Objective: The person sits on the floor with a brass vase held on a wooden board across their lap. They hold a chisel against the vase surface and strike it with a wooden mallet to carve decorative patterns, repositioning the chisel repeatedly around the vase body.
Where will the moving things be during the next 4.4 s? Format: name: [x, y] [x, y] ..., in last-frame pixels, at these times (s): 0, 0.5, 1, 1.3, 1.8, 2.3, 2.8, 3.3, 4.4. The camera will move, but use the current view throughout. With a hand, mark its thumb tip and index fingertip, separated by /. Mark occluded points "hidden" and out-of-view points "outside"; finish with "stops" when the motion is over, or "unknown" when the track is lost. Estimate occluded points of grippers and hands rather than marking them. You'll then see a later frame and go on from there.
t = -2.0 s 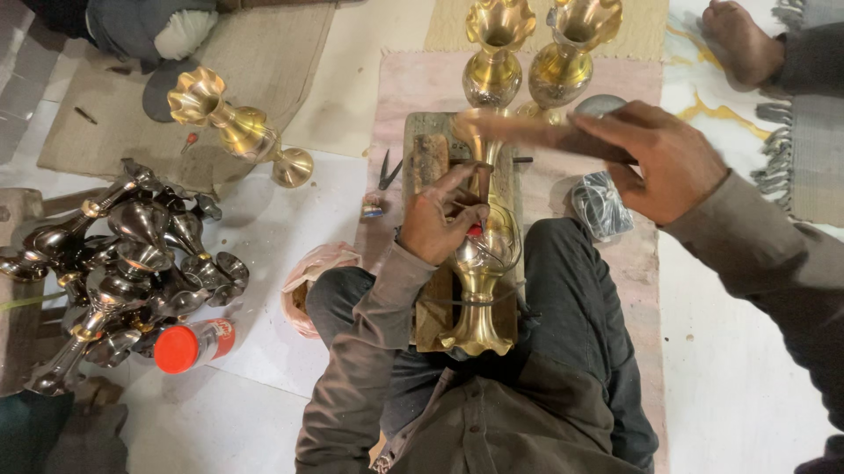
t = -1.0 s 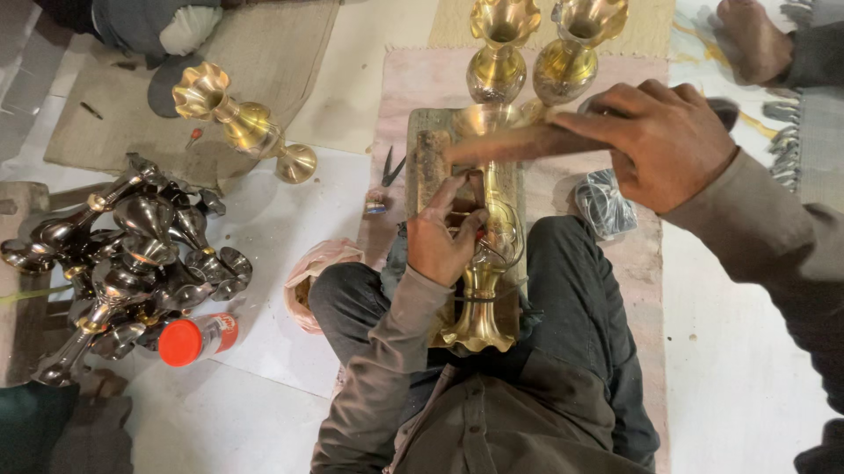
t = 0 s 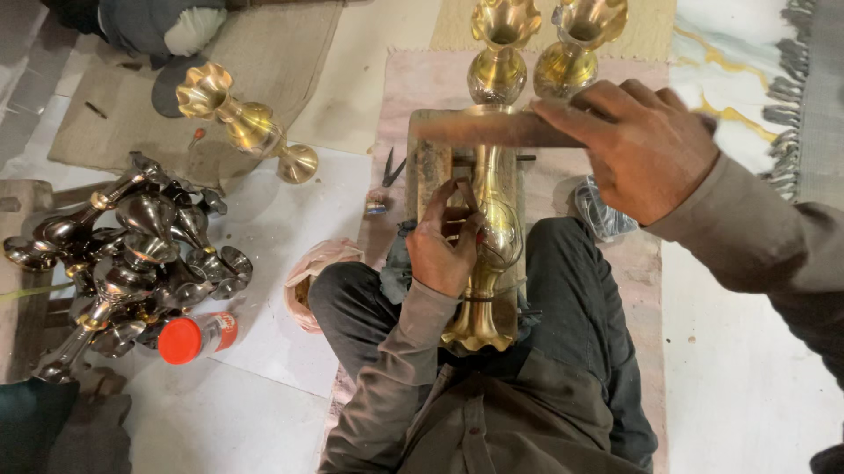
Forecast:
wooden mallet stick: [564, 129] [570, 137] [584, 152] [555, 158] [565, 165] [593, 170] [578, 183] [598, 200] [526, 301]
small metal chisel: [468, 201] [469, 206] [470, 216] [468, 217] [467, 218] [469, 231] [470, 237] [443, 264] [440, 282]
left hand: [475, 218]/[458, 178] [477, 221]/[454, 185] [477, 226]/[451, 195] [476, 233]/[454, 200] [477, 234]/[451, 202] [480, 239]/[459, 209] [482, 242]/[460, 210] [457, 233]/[448, 221] [453, 282]/[430, 261]
right hand: [595, 156]/[545, 110] [597, 171]/[538, 125] [591, 171]/[532, 145] [578, 181]/[532, 144] [580, 180]/[530, 151] [573, 194]/[534, 159] [597, 199]/[544, 170] [630, 210]/[577, 181] [494, 343]/[514, 311]

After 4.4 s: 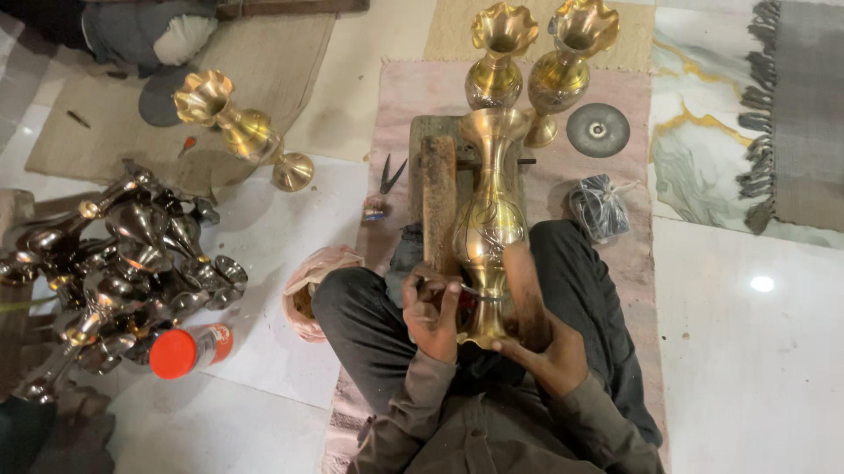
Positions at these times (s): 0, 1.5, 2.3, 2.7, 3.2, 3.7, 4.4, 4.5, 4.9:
wooden mallet stick: [527, 303] [599, 229] [578, 170] [561, 172] [550, 136] [525, 141] [507, 149] [502, 155] [505, 160]
small metal chisel: [442, 286] [487, 206] [496, 208] [494, 206] [490, 197] [481, 195] [476, 203] stops
left hand: [455, 286]/[432, 265] [486, 228]/[489, 180] [492, 229]/[501, 181] [493, 225]/[502, 188] [490, 218]/[491, 177] [487, 216]/[476, 177] [484, 220]/[468, 191] [482, 220]/[465, 194] [479, 219]/[462, 191]
right hand: [498, 345]/[515, 313] [621, 273]/[618, 214] [636, 209]/[601, 155] [621, 197]/[579, 153] [610, 174]/[570, 127] [600, 167]/[546, 129] [572, 169]/[515, 136] [566, 166]/[510, 131] [569, 171]/[508, 141]

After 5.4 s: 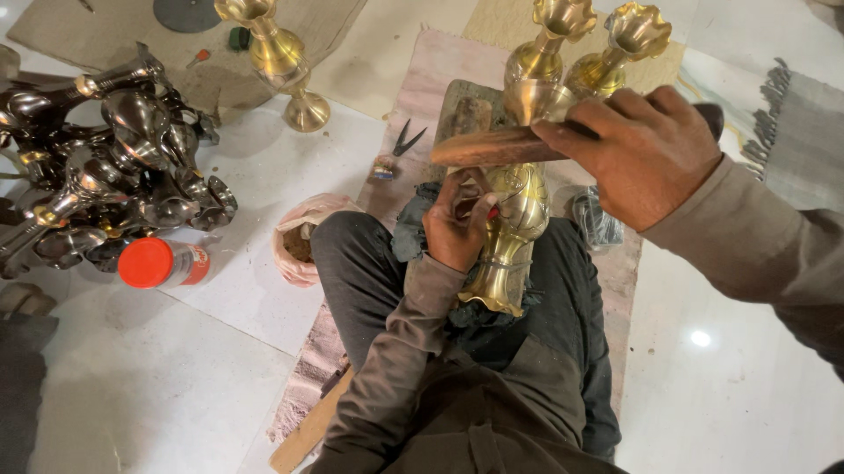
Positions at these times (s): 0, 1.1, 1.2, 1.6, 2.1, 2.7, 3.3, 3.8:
wooden mallet stick: [575, 138] [555, 145] [563, 145] [556, 153] [550, 165] [563, 171] [543, 180] [590, 205]
small metal chisel: [480, 184] [470, 198] [467, 201] [469, 208] [471, 218] [472, 221] [469, 218] [501, 194]
left hand: [491, 199]/[475, 170] [483, 204]/[462, 183] [485, 204]/[469, 193] [484, 211]/[466, 198] [487, 215]/[466, 201] [489, 219]/[467, 204] [485, 216]/[460, 193] [503, 208]/[501, 191]
right hand: [599, 151]/[539, 123] [554, 160]/[510, 128] [537, 164]/[508, 135] [522, 169]/[500, 140] [525, 184]/[497, 154] [523, 196]/[501, 162] [557, 197]/[520, 161] [620, 238]/[603, 192]

